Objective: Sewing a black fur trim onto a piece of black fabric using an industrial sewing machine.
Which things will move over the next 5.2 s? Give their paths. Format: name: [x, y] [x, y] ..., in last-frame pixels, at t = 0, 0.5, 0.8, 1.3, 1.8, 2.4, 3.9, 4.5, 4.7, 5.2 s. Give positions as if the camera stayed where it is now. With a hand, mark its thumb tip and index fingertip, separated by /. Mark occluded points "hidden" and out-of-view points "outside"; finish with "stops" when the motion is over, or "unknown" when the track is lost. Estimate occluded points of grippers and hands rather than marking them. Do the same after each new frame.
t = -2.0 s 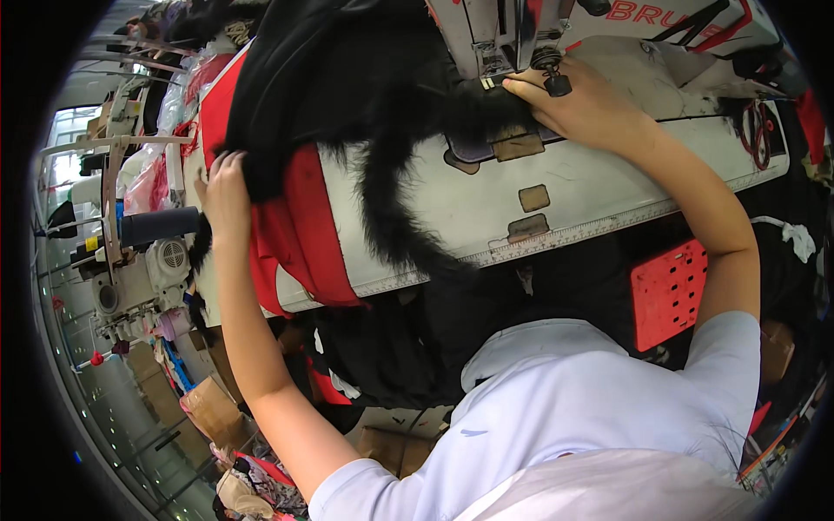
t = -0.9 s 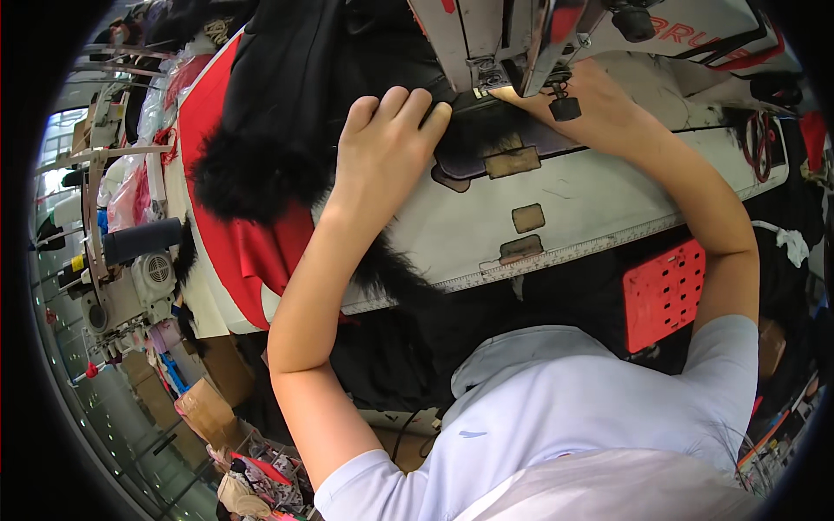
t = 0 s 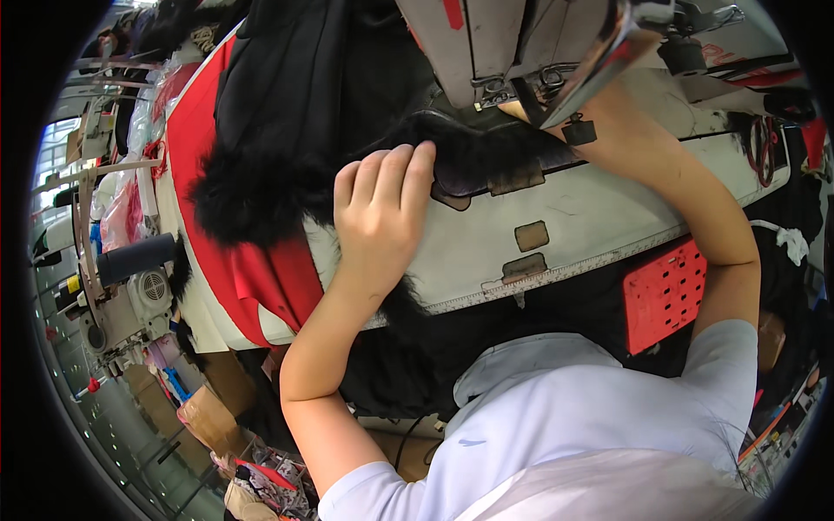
black fabric garment: [326, 81] [321, 90] [315, 88] [327, 84] [322, 85] [324, 82] [317, 73] [313, 74] [309, 78] [333, 98]
black fur trim: [437, 141] [426, 143] [486, 150] [489, 158] [495, 149] [497, 149] [477, 143] [443, 150] [449, 157] [494, 158]
left hand: [410, 167]/[421, 141] [420, 194]/[431, 168] [456, 161]/[472, 127] [439, 153]/[450, 137] [439, 141]/[448, 136] [446, 141]/[457, 141] [429, 134]/[442, 118] [397, 127]/[425, 101] [406, 135]/[427, 109] [443, 153]/[451, 118]
right hand: [562, 132]/[562, 126] [557, 131]/[546, 118] [549, 113]/[496, 112] [563, 134]/[561, 126] [571, 129]/[568, 116] [551, 131]/[565, 124] [560, 123]/[555, 116] [549, 130]/[530, 121] [544, 132]/[526, 118] [583, 132]/[579, 126]

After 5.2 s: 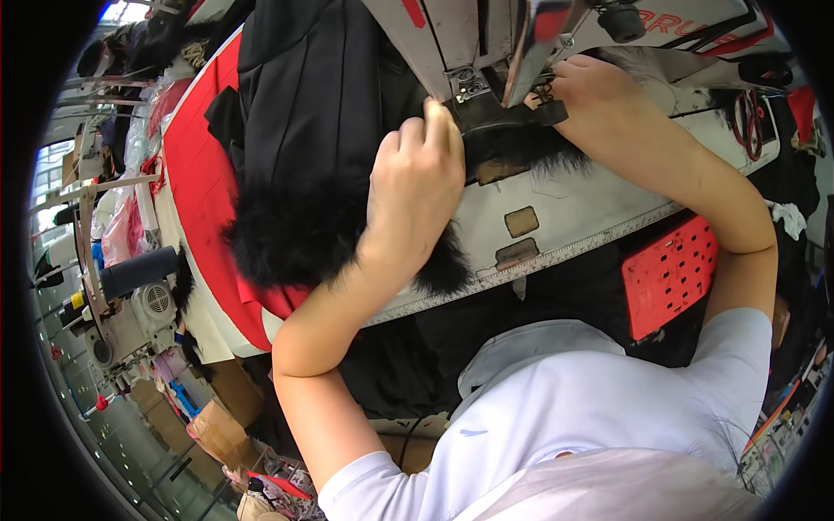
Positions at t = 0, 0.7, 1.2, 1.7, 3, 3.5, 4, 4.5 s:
black fur trim: [482, 150] [465, 151] [438, 141] [471, 142] [465, 159] [479, 142] [492, 149] [480, 152]
left hand: [434, 148]/[440, 115] [428, 138]/[435, 115] [402, 190]/[407, 154] [432, 171]/[444, 137] [431, 146]/[445, 117] [449, 123]/[451, 112] [446, 144]/[457, 111] [438, 148]/[447, 116]
right hand: [566, 119]/[562, 113] [566, 112]/[562, 104] [567, 111]/[559, 102] [555, 112]/[542, 105] [549, 125]/[541, 119] [558, 105]/[558, 99] [557, 118]/[564, 116] [550, 118]/[554, 113]

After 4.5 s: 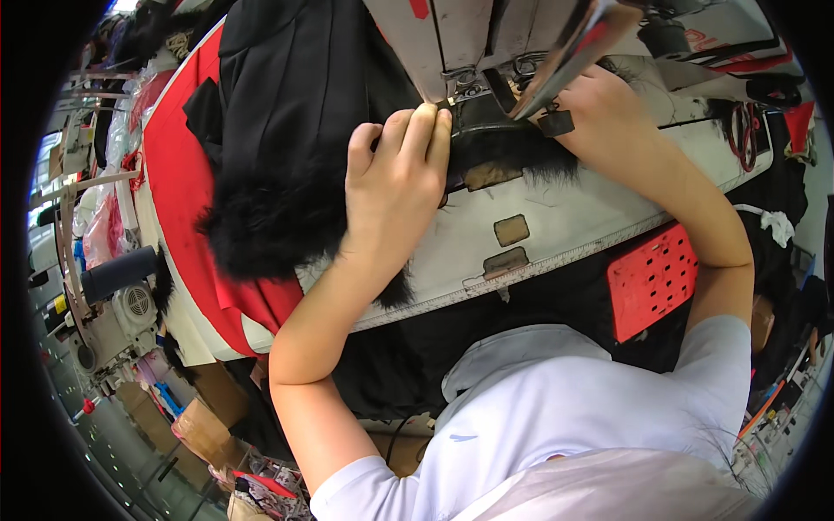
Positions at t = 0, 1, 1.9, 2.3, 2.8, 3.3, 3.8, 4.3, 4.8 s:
black fur trim: [469, 154] [470, 147] [467, 158] [469, 157] [470, 151] [492, 148] [493, 147] [487, 136] [483, 133]
right hand: [544, 120]/[548, 115] [529, 104]/[533, 98] [526, 131]/[504, 110] [522, 128]/[497, 109] [513, 122]/[484, 97] [552, 119]/[530, 99] [527, 128]/[515, 117] [539, 125]/[539, 122] [530, 123]/[528, 117]

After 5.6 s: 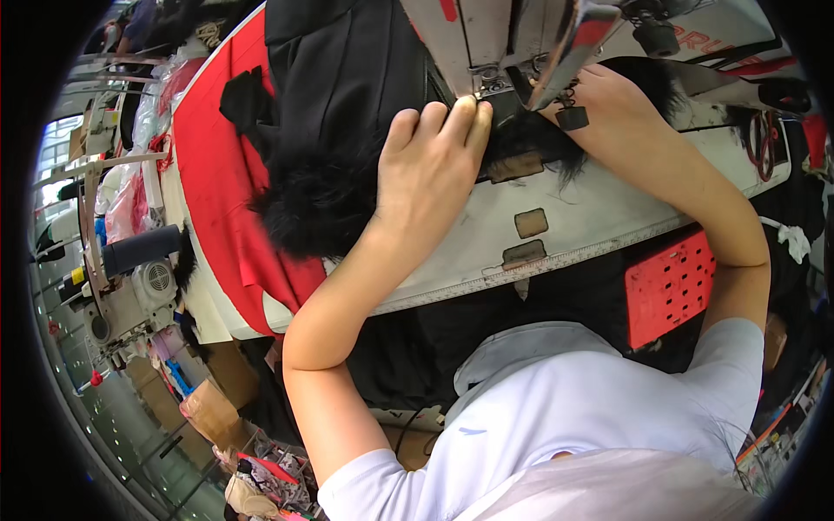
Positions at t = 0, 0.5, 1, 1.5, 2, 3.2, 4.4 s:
black fabric garment: [349, 81] [347, 79] [357, 61] [361, 83] [363, 81] [352, 69] [360, 76]
black fur trim: [515, 139] [499, 138] [472, 136] [464, 143] [465, 155] [456, 146] [456, 154]
left hand: [462, 144]/[478, 110] [454, 145]/[466, 120] [447, 166]/[432, 167] [430, 160]/[427, 144] [458, 206]/[447, 195] [393, 153]/[393, 143] [450, 276]/[458, 263]
right hand: [567, 120]/[558, 114] [533, 118]/[519, 107] [530, 115]/[518, 104] [528, 124]/[517, 118] [529, 125]/[515, 114] [529, 124]/[517, 118] [526, 119]/[501, 98]

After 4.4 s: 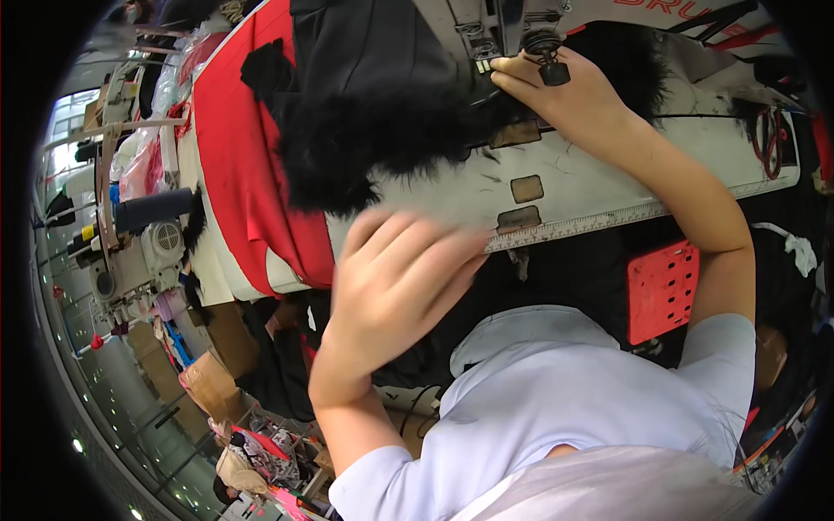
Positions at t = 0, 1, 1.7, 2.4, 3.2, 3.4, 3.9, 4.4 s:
black fur trim: [456, 128] [473, 129] [499, 137] [494, 137] [494, 127] [493, 123] [519, 133] [512, 126]
left hand: [441, 238]/[448, 224] [416, 123]/[435, 88] [447, 124]/[458, 92] [434, 129]/[463, 93] [437, 114]/[455, 82] [439, 110]/[456, 78] [463, 128]/[474, 95] [453, 120]/[465, 93]
right hand: [526, 97]/[501, 76] [556, 92]/[494, 65] [567, 104]/[552, 88] [566, 105]/[554, 94] [563, 91]/[553, 82] [563, 88]/[553, 80] [578, 93]/[555, 79] [599, 81]/[560, 56]

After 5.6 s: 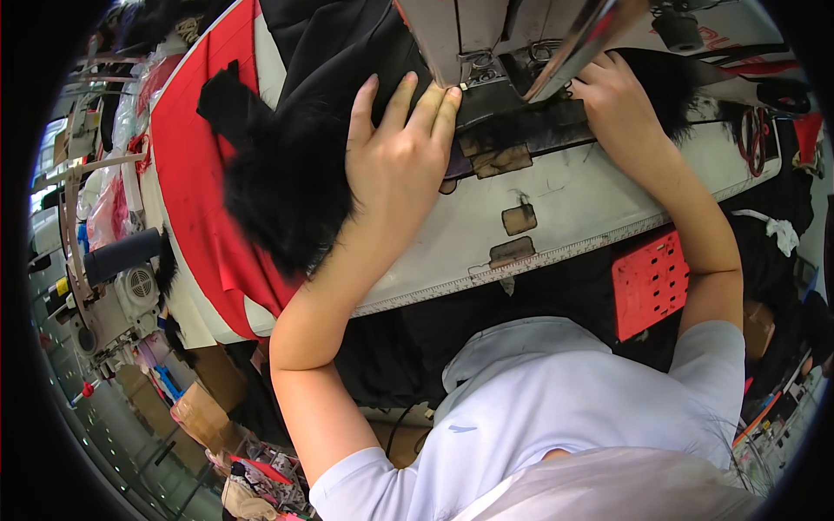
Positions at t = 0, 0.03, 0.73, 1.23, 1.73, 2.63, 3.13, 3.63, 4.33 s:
black fabric garment: [349, 55] [349, 55] [348, 57] [366, 64] [366, 66] [368, 64] [364, 60] [373, 51] [377, 60]
black fur trim: [502, 130] [502, 131] [500, 130] [507, 140] [492, 152] [485, 145] [485, 139] [495, 136] [497, 143]
left hand: [431, 130]/[448, 94] [433, 131]/[450, 96] [440, 120]/[448, 93] [457, 130]/[468, 104] [420, 154]/[436, 111] [413, 152]/[428, 109] [409, 143]/[428, 101] [436, 130]/[452, 94] [434, 145]/[444, 111]
right hand: [580, 95]/[541, 62] [580, 95]/[542, 63] [572, 100]/[548, 81] [559, 103]/[526, 79] [536, 119]/[533, 116] [554, 102]/[527, 89] [557, 91]/[526, 79] [573, 82]/[533, 61] [547, 109]/[536, 100]

